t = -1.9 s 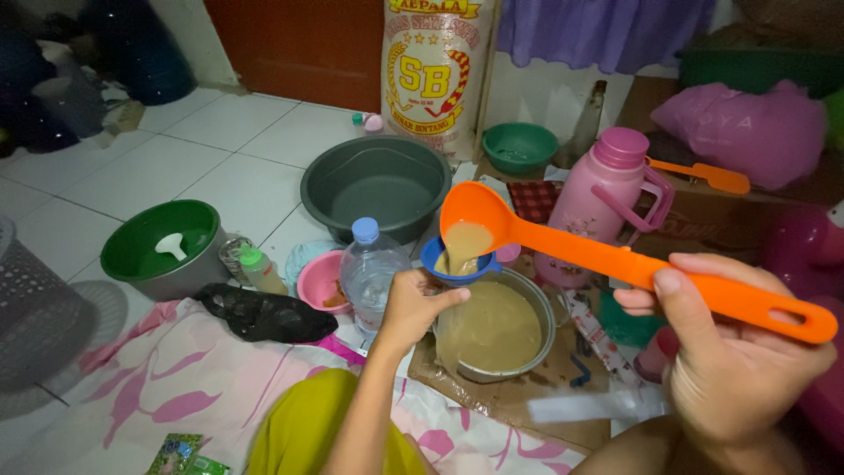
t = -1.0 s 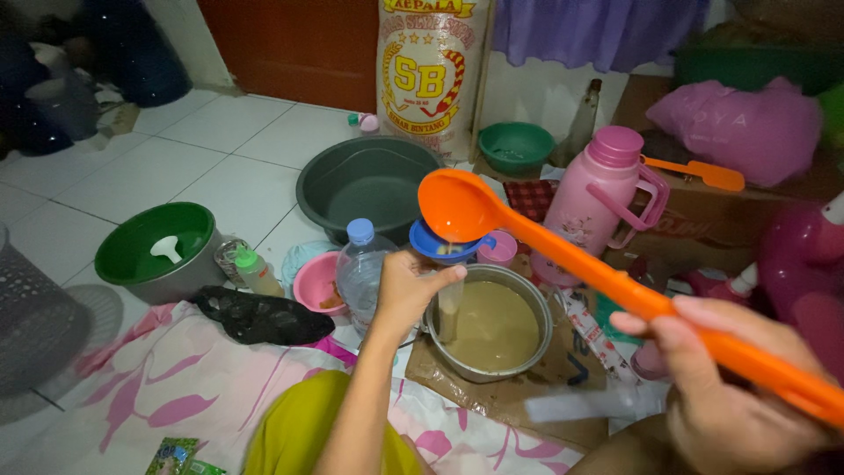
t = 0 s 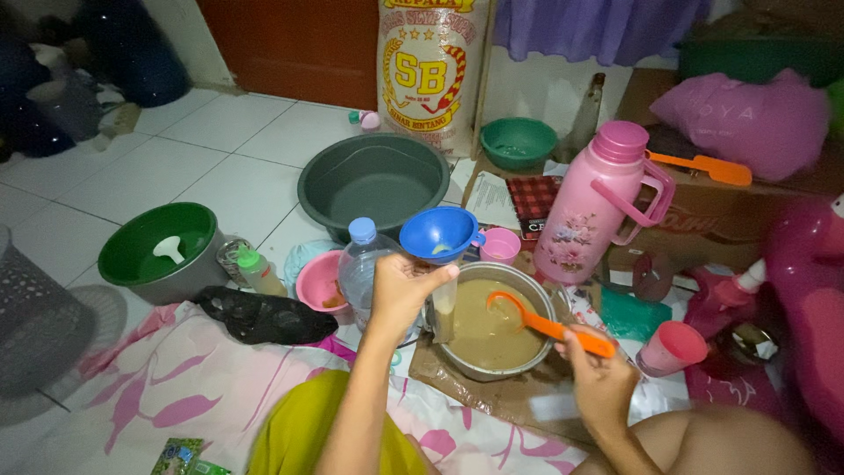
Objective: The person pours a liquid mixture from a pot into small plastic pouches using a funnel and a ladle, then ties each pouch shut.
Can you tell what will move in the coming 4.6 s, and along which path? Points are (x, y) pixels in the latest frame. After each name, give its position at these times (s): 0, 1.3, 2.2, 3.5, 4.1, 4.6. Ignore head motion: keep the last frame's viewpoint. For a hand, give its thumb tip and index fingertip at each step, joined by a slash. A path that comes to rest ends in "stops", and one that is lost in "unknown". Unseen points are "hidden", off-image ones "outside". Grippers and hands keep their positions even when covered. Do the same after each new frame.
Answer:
orange plastic ladle: (547, 326) (653, 181) (637, 214) (554, 315) (560, 337) (539, 340)
blue funnel: (439, 235) (473, 235) (473, 240) (460, 220) (486, 208) (502, 209)
narrow clear plastic pouch: (443, 310) (455, 310) (458, 305) (460, 292) (478, 283) (476, 285)
left hand: (453, 273)/(449, 260) (476, 271)/(471, 258) (475, 271)/(471, 256) (466, 255)/(465, 243) (487, 246)/(487, 231) (496, 249)/(495, 246)
right hand: (572, 339)/(575, 326) (776, 166)/(780, 158) (701, 205)/(715, 193) (581, 328)/(583, 315) (555, 351)/(561, 373) (491, 253)/(491, 167)

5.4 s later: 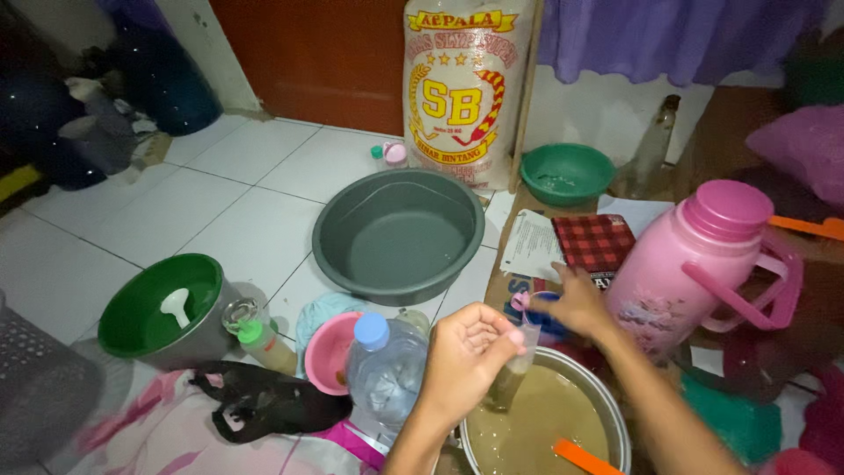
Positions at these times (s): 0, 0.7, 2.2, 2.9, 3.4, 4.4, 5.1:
blue funnel: (545, 314) (575, 342) stops
narrow clear plastic pouch: (509, 373) (593, 331) (733, 456) (732, 406) (647, 370) (561, 392) (587, 425)
left hand: (520, 338)/(513, 333) (594, 231)/(591, 218) (729, 350)/(747, 359) (767, 323)/(762, 337) (659, 281)/(666, 282) (523, 301)/(538, 301) (575, 337)/(592, 346)
right hand: (524, 304)/(556, 264) (623, 235)/(615, 231) (778, 302)/(733, 292) (830, 290)/(807, 243) (610, 415)/(686, 429) (553, 472)/(589, 465) (633, 474)/(616, 449)

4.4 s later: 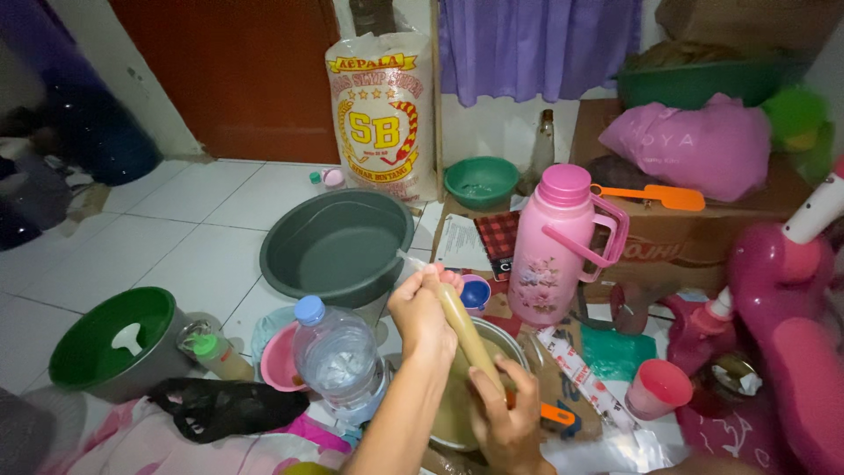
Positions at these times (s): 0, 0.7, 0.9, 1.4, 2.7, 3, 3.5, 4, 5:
narrow clear plastic pouch: (462, 327) (484, 350) (462, 361) (478, 399) (534, 348) (638, 447) outside outside outside
left hand: (429, 267)/(441, 266) (456, 277)/(469, 283) (486, 311)/(493, 314) (516, 367)/(519, 376) (526, 348)/(522, 347) (550, 352)/(572, 357) (488, 455)/(486, 445) outside outside
right hand: (462, 389)/(479, 370) (529, 389)/(519, 376) (561, 349)/(552, 314) (540, 343)/(532, 346) (576, 373)/(558, 380) (567, 389)/(552, 404) (508, 446)/(517, 456) outside outside

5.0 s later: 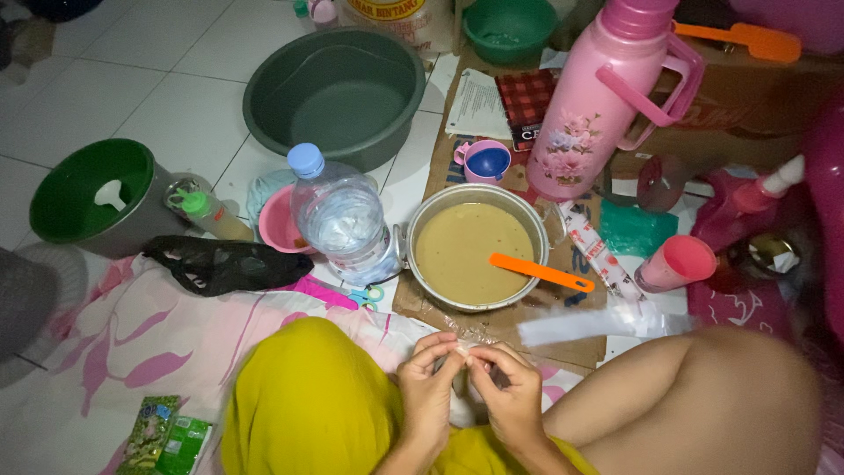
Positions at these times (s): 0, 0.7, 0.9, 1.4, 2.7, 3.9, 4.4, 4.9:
narrow clear plastic pouch: (460, 373) (465, 375) (460, 372) (460, 361) (448, 347) (200, 287) (333, 362) (456, 398)
light blue cloth: (266, 190) (266, 190) (266, 190) (266, 190) (266, 190) (142, 113) (364, 284) (491, 392)
left hand: (461, 355)/(461, 348) (463, 367)/(468, 370) (457, 356)/(463, 362) (453, 363)/(459, 350) (470, 343)/(473, 335) (122, 273)/(150, 248) (296, 305)/(327, 297) (467, 346)/(486, 348)
right hand: (470, 363)/(470, 356) (478, 364)/(471, 365) (473, 368)/(469, 357) (471, 370)/(470, 364) (464, 328)/(465, 322) (148, 82)/(159, 75) (369, 186)/(374, 183) (509, 354)/(494, 341)

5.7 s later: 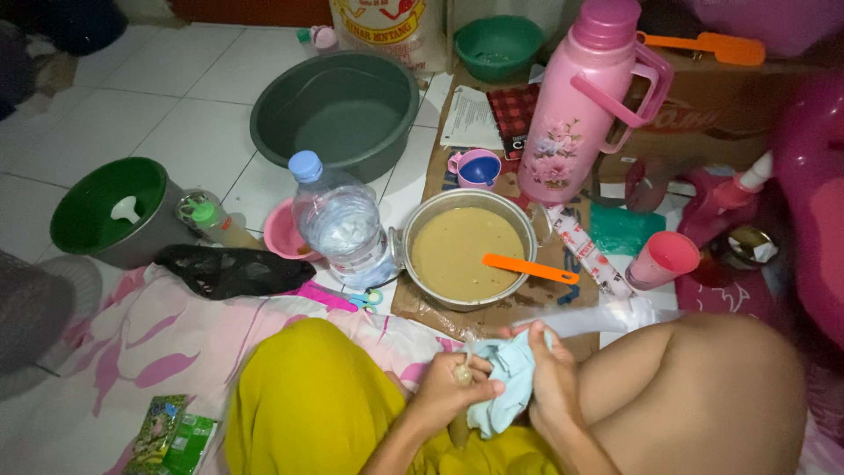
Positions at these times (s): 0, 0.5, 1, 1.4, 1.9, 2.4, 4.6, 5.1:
narrow clear plastic pouch: (460, 402) (467, 372) (456, 411) (469, 399) (485, 385) (463, 411) (353, 147) (353, 147)
light blue cloth: (505, 380) (491, 392) (512, 360) (481, 379) (501, 364) (536, 354) hidden (488, 356)
left hand: (501, 389)/(498, 375) (488, 373)/(483, 355) (497, 389)/(489, 386) (492, 388)/(496, 380) (494, 396)/(497, 393) (502, 408)/(485, 405) (426, 271)/(439, 251) (412, 244)/(432, 234)
right hand: (533, 325)/(514, 331) (481, 369)/(478, 354) (550, 345)/(516, 326) (495, 369)/(468, 340) (512, 348)/(503, 335) (553, 332)/(546, 323) (375, 122)/(372, 118) (628, 253)/(601, 249)

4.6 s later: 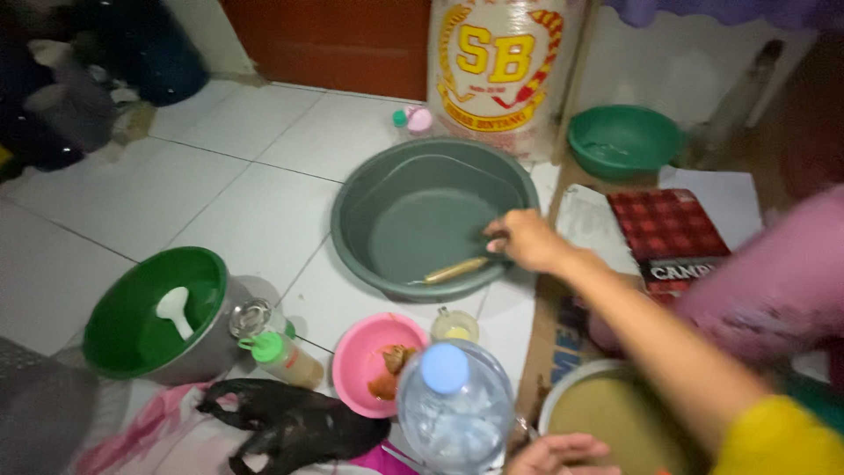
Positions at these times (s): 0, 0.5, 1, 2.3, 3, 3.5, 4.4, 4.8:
left hand: outside/(583, 444) outside/(608, 459) outside outside outside outside outside outside
right hand: (496, 246)/(491, 238) outside outside outside outside outside outside outside

